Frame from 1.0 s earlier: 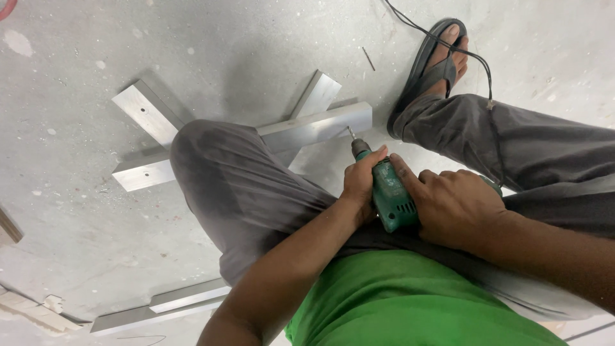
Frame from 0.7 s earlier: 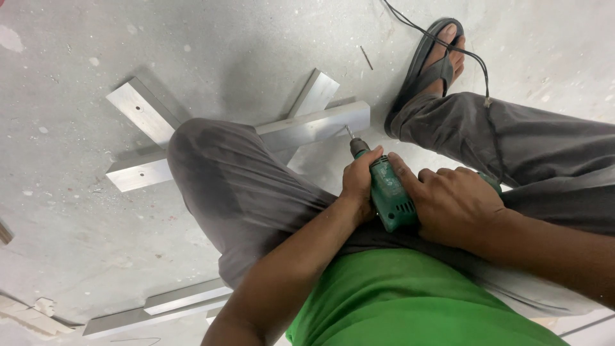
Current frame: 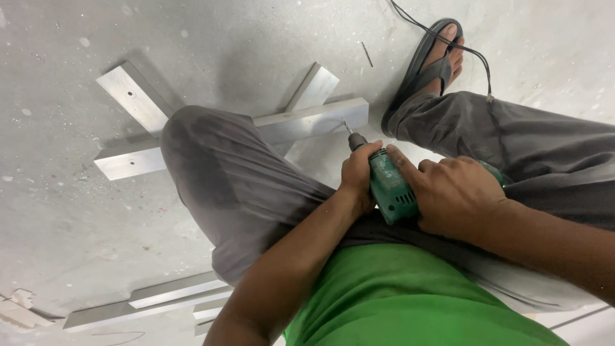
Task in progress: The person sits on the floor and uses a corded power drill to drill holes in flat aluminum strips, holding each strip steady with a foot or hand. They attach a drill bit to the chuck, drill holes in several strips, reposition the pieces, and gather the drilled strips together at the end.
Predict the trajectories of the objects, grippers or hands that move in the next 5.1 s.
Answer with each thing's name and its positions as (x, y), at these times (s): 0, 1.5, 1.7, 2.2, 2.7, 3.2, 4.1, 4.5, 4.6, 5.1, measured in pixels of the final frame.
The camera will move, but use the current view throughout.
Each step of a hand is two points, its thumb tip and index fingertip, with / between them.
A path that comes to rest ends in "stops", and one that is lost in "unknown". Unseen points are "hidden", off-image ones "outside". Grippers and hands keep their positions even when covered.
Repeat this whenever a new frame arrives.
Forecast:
green corded power drill: (390, 185) (380, 171) (379, 171) (376, 173) (376, 173) (377, 174) (372, 179) (449, 60) outside outside
left hand: (377, 144)/(387, 155) (366, 130)/(378, 138) (367, 132)/(377, 141) (367, 133)/(378, 139) (368, 133)/(379, 138) (366, 137)/(378, 144) (340, 97)/(347, 116) (306, 115)/(273, 73) (282, 130)/(250, 94) (346, 234)/(310, 181)
right hand: (427, 212)/(390, 145) (409, 196)/(375, 131) (407, 196)/(373, 131) (405, 197)/(375, 133) (404, 195)/(374, 134) (416, 195)/(372, 134) (433, 198)/(355, 179) (523, 102)/(434, 56) (519, 37)/outside (443, 25)/outside

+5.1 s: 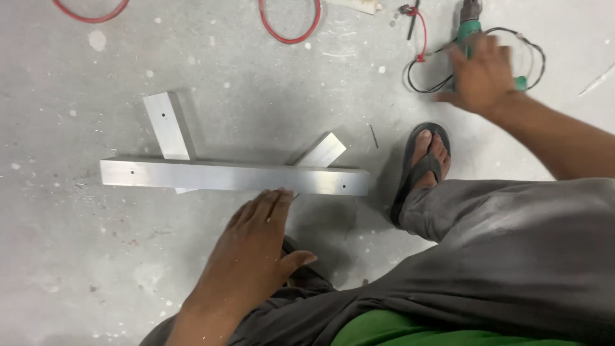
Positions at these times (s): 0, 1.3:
long aluminum strip: (234, 177) (170, 124)
left hand: (313, 257)/(287, 189) (184, 158)/(149, 142)
right hand: (435, 106)/(446, 58) (409, 46)/(416, 33)

